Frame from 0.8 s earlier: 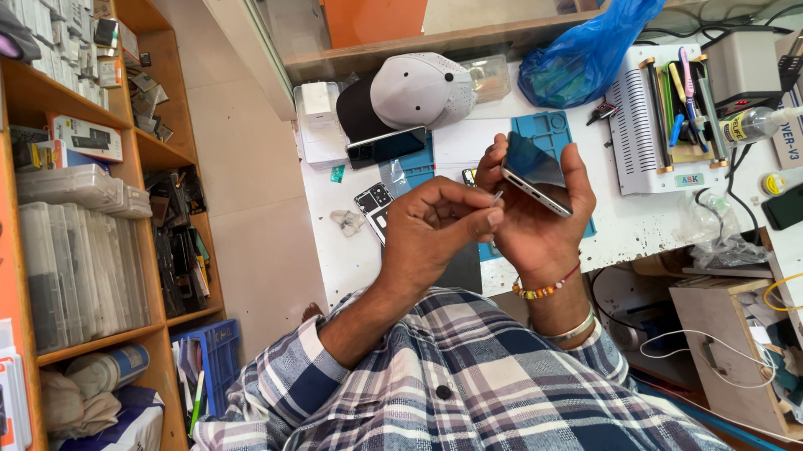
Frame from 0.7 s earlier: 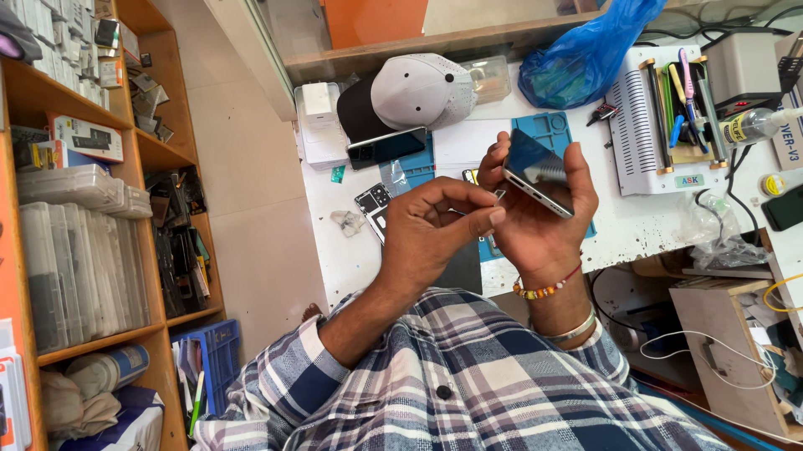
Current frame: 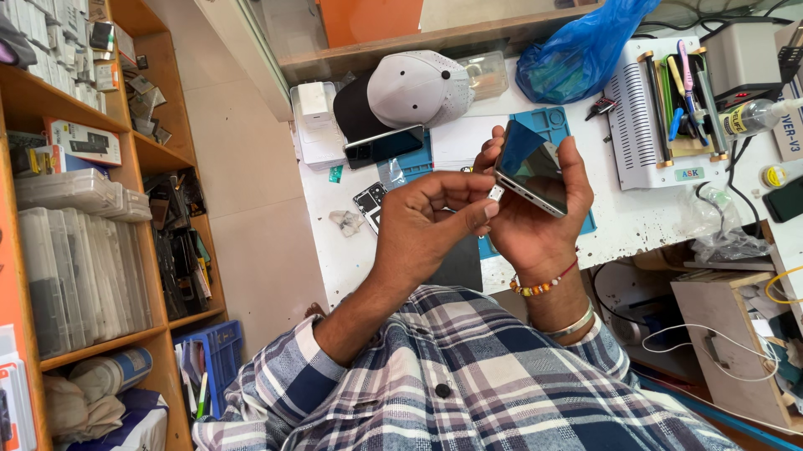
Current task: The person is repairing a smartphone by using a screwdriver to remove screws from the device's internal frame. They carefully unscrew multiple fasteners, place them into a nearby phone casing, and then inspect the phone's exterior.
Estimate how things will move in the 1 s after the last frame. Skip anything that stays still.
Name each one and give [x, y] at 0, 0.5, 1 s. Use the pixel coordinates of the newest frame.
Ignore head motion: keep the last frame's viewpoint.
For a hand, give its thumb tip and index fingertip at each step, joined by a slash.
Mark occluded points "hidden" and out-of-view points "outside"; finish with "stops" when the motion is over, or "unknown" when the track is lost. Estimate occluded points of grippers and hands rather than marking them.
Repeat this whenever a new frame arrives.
black smartphone: [531, 168] [525, 166] [557, 160]
right hand: [572, 137]/[506, 130] [572, 137]/[505, 128] [590, 144]/[530, 119]

